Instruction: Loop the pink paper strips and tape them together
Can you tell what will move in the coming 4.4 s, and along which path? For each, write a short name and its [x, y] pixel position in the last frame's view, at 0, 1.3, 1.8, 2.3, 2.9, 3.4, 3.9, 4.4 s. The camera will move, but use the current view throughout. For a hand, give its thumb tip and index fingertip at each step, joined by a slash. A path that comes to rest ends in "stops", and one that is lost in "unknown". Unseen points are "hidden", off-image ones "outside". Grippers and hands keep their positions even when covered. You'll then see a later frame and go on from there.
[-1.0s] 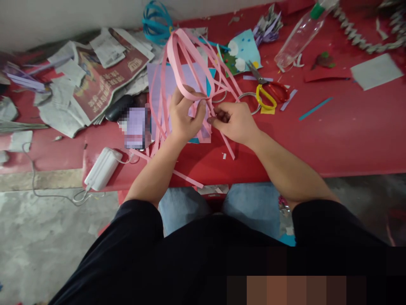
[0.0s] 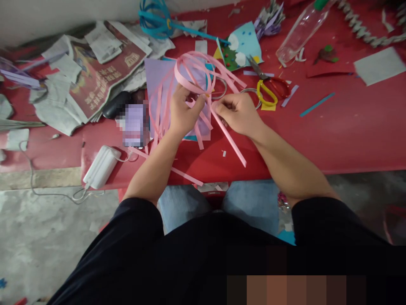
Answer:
bundle of pink paper strips: [190, 91] [188, 96] [188, 94] [188, 82] [187, 77] [181, 71] [184, 68] [183, 66]
left hand: [205, 94]/[203, 97] [167, 75]/[168, 93] [199, 90]/[188, 93] unknown
right hand: [211, 103]/[216, 115] [226, 105]/[228, 103] [211, 125]/[213, 123] [212, 122]/[214, 119] [212, 122]/[214, 119] [210, 123]/[213, 120] [211, 118]/[215, 116] [211, 116]/[215, 114]

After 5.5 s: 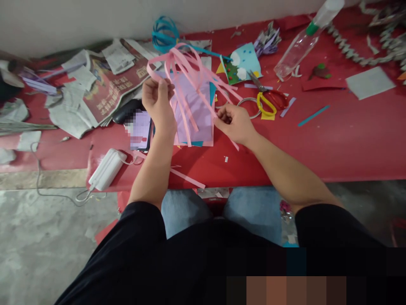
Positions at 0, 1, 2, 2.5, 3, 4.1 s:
bundle of pink paper strips: [187, 83] [190, 83] [190, 82] [190, 84] [187, 105] [187, 108]
white tape roll: [249, 108] [249, 108] [249, 108] [249, 108] [247, 107] [224, 101]
left hand: [154, 80]/[162, 84] [190, 90]/[188, 94] [183, 87]/[180, 90] [187, 90]/[184, 94] [164, 96]/[151, 87] [213, 102]/[210, 98]
right hand: [215, 120]/[220, 120] [211, 123]/[217, 123] [213, 123]/[218, 122] [213, 122]/[219, 123] [239, 114]/[241, 106] [231, 120]/[221, 93]

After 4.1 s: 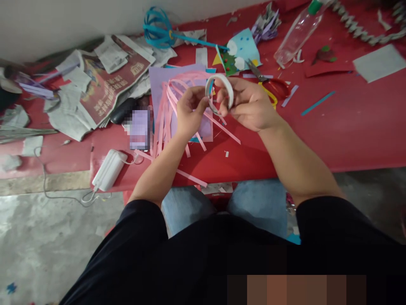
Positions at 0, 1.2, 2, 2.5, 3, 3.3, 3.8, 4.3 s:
white tape roll: [219, 94] [224, 92] [224, 94] [218, 98] [212, 91] [213, 94] [216, 99] [219, 107]
left hand: [209, 96]/[206, 93] [215, 107]/[211, 95] [222, 119]/[217, 83] [213, 106]/[209, 90] [197, 91]/[201, 94] [202, 94]/[201, 89] [210, 100]/[210, 99] [215, 104]/[216, 102]
right hand: [229, 114]/[216, 86] [235, 84]/[225, 85] [221, 92]/[232, 113] [229, 85]/[232, 111] [228, 100]/[219, 98] [223, 106]/[217, 106] [208, 120]/[209, 114] [215, 111]/[215, 102]

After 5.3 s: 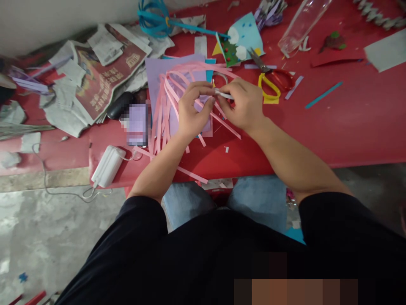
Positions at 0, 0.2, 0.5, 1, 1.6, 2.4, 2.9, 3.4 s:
white tape roll: [225, 97] [225, 97] [225, 98] [222, 99] [224, 98] [241, 85] [238, 94] [240, 93]
small piece of white tape: hidden hidden hidden hidden hidden [194, 75] [214, 81] [224, 87]
left hand: [216, 97]/[215, 94] [215, 98]/[215, 89] [218, 97]/[216, 93] [215, 100]/[212, 103] [213, 89]/[211, 102] [180, 73]/[193, 80] [206, 97]/[214, 80] [213, 112]/[226, 87]
right hand: [219, 97]/[218, 92] [221, 96]/[216, 91] [218, 99]/[215, 96] [215, 100]/[212, 99] [218, 100]/[213, 92] [230, 79]/[236, 82] [228, 87]/[231, 85] [224, 92]/[229, 89]

